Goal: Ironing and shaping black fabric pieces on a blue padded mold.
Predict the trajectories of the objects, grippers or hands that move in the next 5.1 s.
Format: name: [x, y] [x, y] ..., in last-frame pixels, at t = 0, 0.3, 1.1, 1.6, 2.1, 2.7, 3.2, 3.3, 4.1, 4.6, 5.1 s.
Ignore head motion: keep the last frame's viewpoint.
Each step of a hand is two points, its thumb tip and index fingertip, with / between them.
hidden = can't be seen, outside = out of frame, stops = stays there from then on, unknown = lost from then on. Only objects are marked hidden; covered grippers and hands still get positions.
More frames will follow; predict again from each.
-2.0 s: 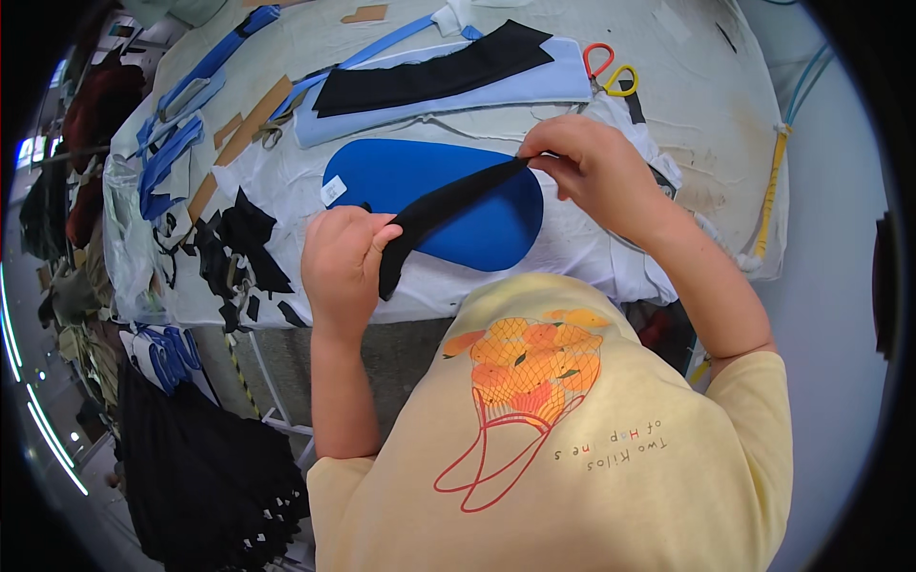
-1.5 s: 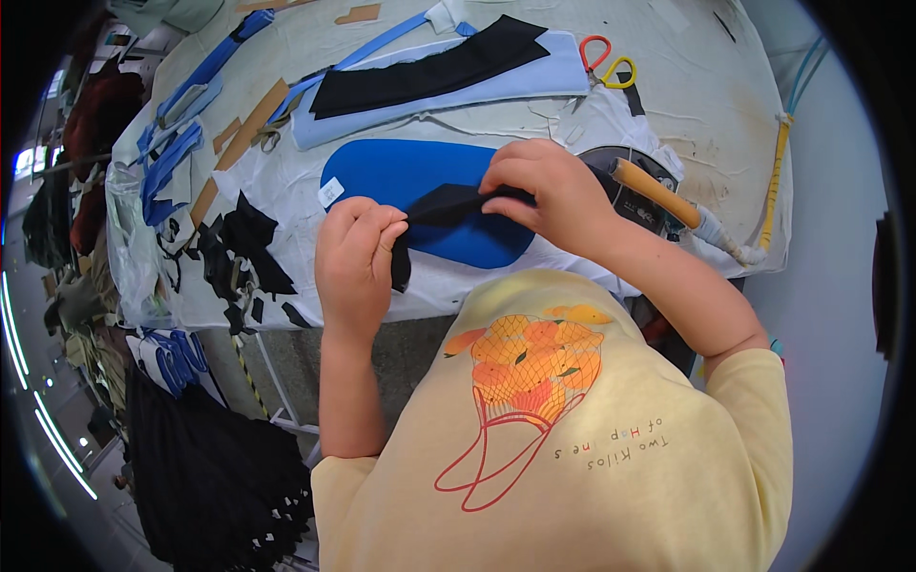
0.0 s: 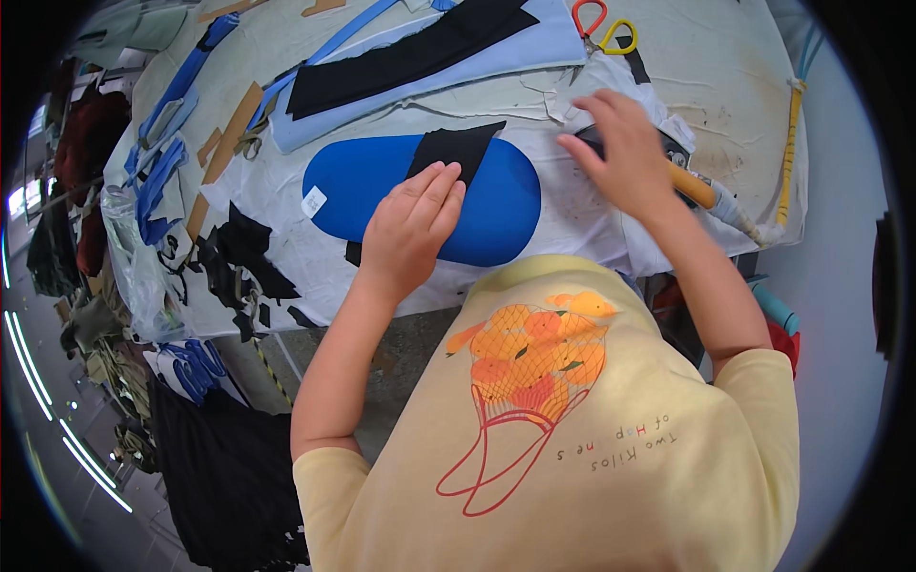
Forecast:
black fabric collar piece: [447, 154] [453, 156] [421, 199] [420, 205] [430, 187] [451, 171] [444, 180] [438, 182] [447, 172] [434, 177] [395, 219]
steam iron with wooden handle: [670, 169] [629, 169] [414, 223] [505, 205] [608, 179] [618, 192] [618, 192] [618, 192] [622, 171] [510, 214] [423, 268]
left hand: [443, 213]/[459, 183] [435, 205]/[454, 180] [393, 222]/[394, 194] [365, 261]/[373, 239] [423, 254]/[427, 234] [417, 250]/[424, 227] [417, 273]/[419, 234] [447, 271]/[439, 223] [431, 248]/[434, 217] [413, 235]/[418, 214] [351, 261]/[344, 241]
right hand: [566, 146]/[581, 109] [629, 169]/[642, 145] [515, 187]/[478, 177] [582, 169]/[553, 139] [607, 145]/[606, 109] [564, 89]/[537, 73] [507, 240]/[478, 184] [498, 253]/[467, 197] [630, 164]/[642, 134] [608, 167]/[577, 140] [530, 187]/[497, 168]

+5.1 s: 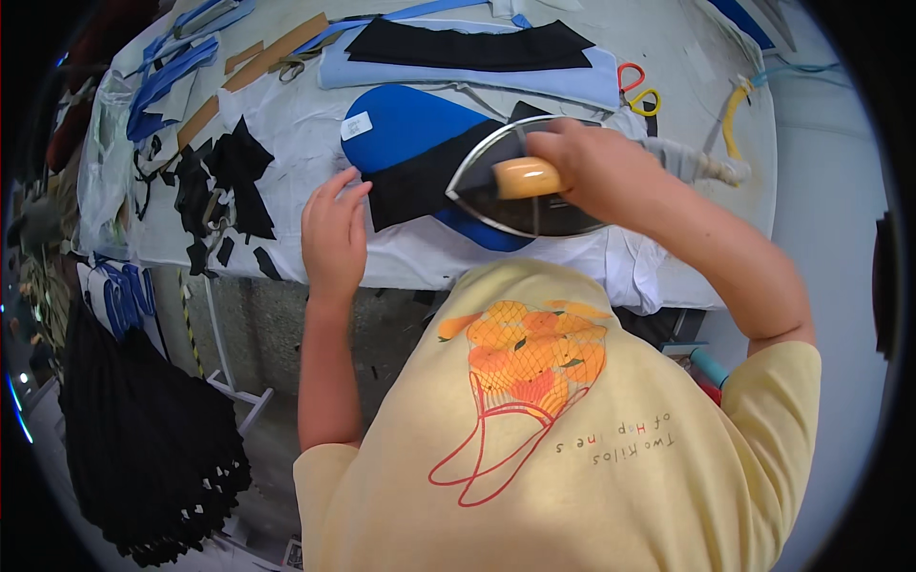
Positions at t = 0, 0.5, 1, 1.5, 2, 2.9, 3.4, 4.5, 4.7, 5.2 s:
black fabric collar piece: [422, 179] [457, 162] [479, 149] [509, 150] [509, 151] [510, 152] [457, 151] [519, 156] [484, 276] [496, 438]
steam iron with wooden handle: [532, 179] [632, 202] [655, 195] [655, 195] [655, 195] [640, 197] [528, 176] [627, 210] [628, 210] [632, 216]
left hand: [361, 206]/[364, 182] [373, 210]/[354, 190] [401, 198]/[375, 174] [474, 226]/[485, 184] [468, 208]/[478, 176] [453, 183]/[471, 153] [416, 185]/[428, 152] [448, 184]/[434, 173] [251, 370]/[236, 296] [482, 436]/[458, 419]
right hand: [563, 183]/[543, 158] [634, 202]/[648, 178] [578, 114]/[572, 108] [518, 228]/[514, 176] [515, 222]/[511, 172] [643, 205]/[653, 187] [552, 192]/[531, 175] [626, 201]/[646, 185] [621, 199]/[646, 182] [592, 397]/[524, 361]

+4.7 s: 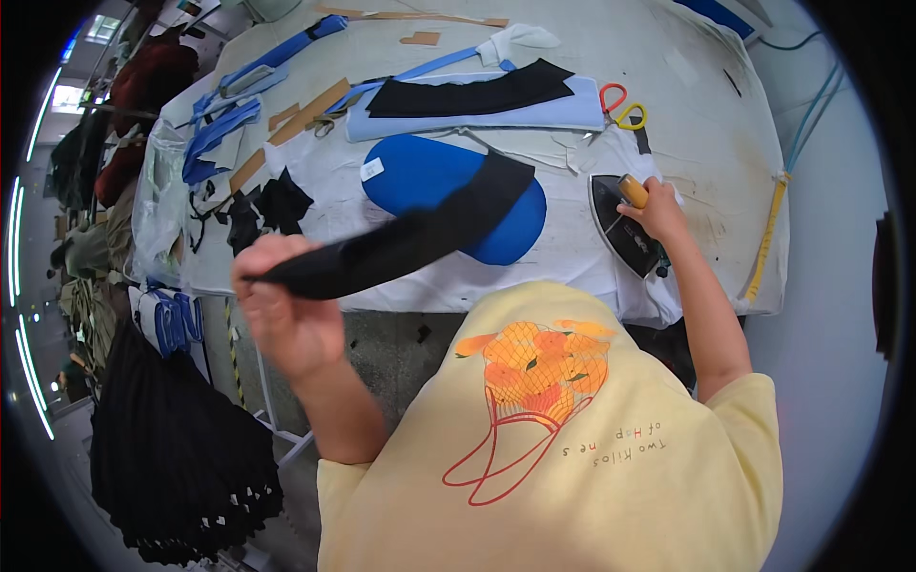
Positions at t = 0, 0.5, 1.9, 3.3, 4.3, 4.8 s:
black fabric collar piece: [422, 233] [432, 354] [398, 377] [465, 215] [463, 222] [465, 226]
left hand: [269, 300]/[267, 254] [411, 340]/[390, 318] [371, 376]/[347, 340] [457, 199]/[464, 182] [449, 212]/[465, 184] [445, 210]/[465, 183]
right hand: [621, 211]/[644, 191] [517, 322]/[470, 307] [441, 374]/[456, 355] [498, 223]/[479, 207] [495, 260]/[482, 218] [512, 268]/[490, 219]

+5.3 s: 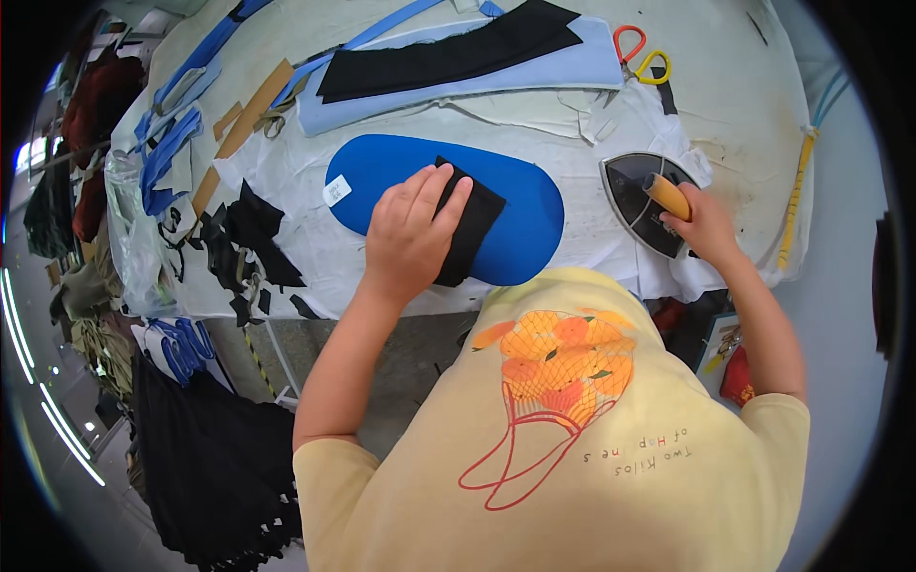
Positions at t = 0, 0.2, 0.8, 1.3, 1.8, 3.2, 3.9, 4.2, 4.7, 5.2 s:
black fabric collar piece: [472, 222] [475, 215] [442, 258] [453, 220] [427, 220] [490, 219] [480, 215] [487, 192] [491, 166] [499, 156]
steam iron with wooden handle: [651, 200] [653, 198] [455, 196] [606, 208] [648, 215] [664, 279] [664, 279] [664, 279] [664, 279] [641, 221]
left hand: [441, 212]/[466, 182] [447, 212]/[462, 179] [375, 270]/[356, 245] [418, 262]/[410, 230] [413, 267]/[419, 242] [420, 314]/[422, 304] [427, 300]/[433, 296] [436, 299]/[440, 290] [448, 285]/[455, 266] [465, 238]/[420, 216]
right hand: [664, 217]/[676, 191] [667, 204]/[681, 186] [481, 177]/[456, 150] [643, 203]/[640, 164] [645, 208]/[659, 169] [604, 121]/[591, 92] [541, 148]/[537, 163] [567, 99]/[579, 81] [520, 242]/[500, 190] [649, 209]/[664, 174]

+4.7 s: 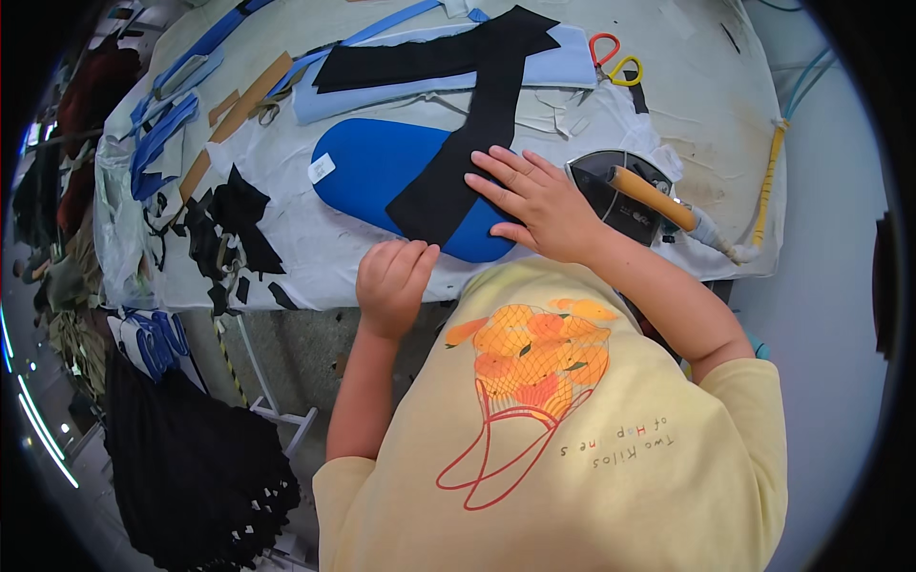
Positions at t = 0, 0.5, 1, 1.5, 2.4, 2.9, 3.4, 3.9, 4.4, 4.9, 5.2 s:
black fabric collar piece: [469, 150] [477, 141] [465, 153] [424, 186] [453, 161] [428, 207] [363, 228] [404, 48] [438, 51] stops
steam iron with wooden handle: [630, 196] [612, 194] [620, 196] [443, 221] [612, 195] [610, 199] [628, 202] [628, 202] [628, 202] [618, 201] [614, 198]
black fabric collar piece: [246, 216] [246, 216] [246, 216] [246, 216] [246, 216] [246, 216] [246, 216] [246, 216] [232, 207] [158, 221] [259, 186]
black fabric collar piece: hidden hidden hidden hidden hidden hidden hidden hidden hidden [186, 167] [263, 209]
left hand: [426, 265]/[433, 245] [443, 217]/[401, 193] [406, 250]/[388, 238] [392, 268]/[376, 245] [382, 256]/[381, 241] [369, 305]/[368, 270] [254, 305]/[257, 229] [261, 93]/[272, 72] [259, 219]/[247, 214] [142, 230]/[117, 216] [254, 257]/[248, 246]
right hand: [496, 222]/[477, 169] [621, 195]/[634, 163] [640, 201]/[649, 184] [496, 228]/[472, 217] [631, 196]/[634, 165] [614, 201]/[626, 168] [478, 144]/[465, 130] [512, 10]/[512, 12] [597, 87]/[591, 70] [622, 196]/[625, 169] [619, 190]/[622, 164]

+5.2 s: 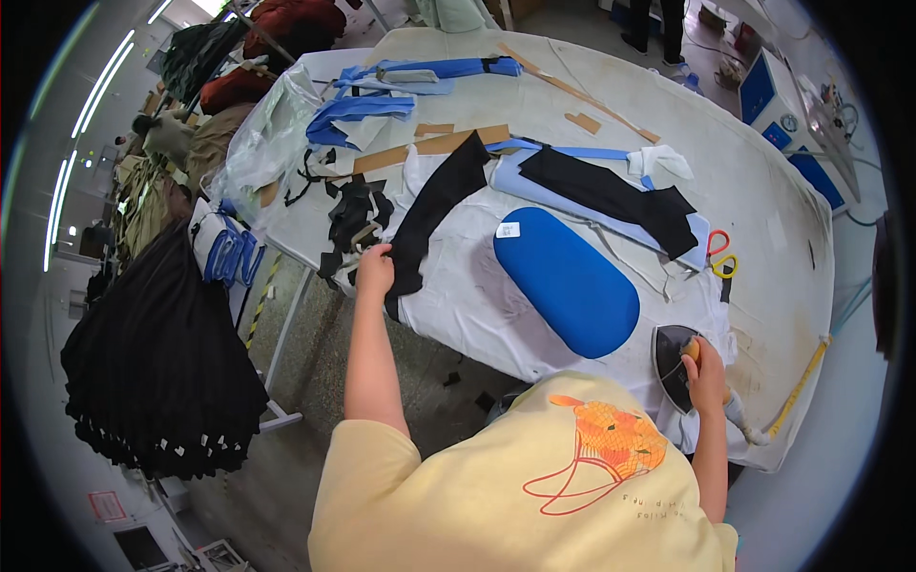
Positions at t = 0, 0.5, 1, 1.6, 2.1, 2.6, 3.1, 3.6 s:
black fabric collar piece: [431, 207] [441, 201] [536, 322] [649, 427] [626, 380] [613, 340] [626, 311] [633, 304]
left hand: [386, 256]/[386, 244] [421, 229]/[415, 234] [565, 365]/[556, 357] [591, 381]/[603, 354] [576, 355]/[574, 339] [568, 346]/[562, 339] [598, 352]/[615, 330] [603, 354]/[620, 332]
right hand: [687, 357]/[697, 337] [689, 353]/[699, 333] [569, 296]/[554, 302] [612, 316]/[601, 318] [637, 369]/[649, 352] [631, 309]/[636, 296] [622, 290]/[625, 271] [633, 317]/[636, 294]

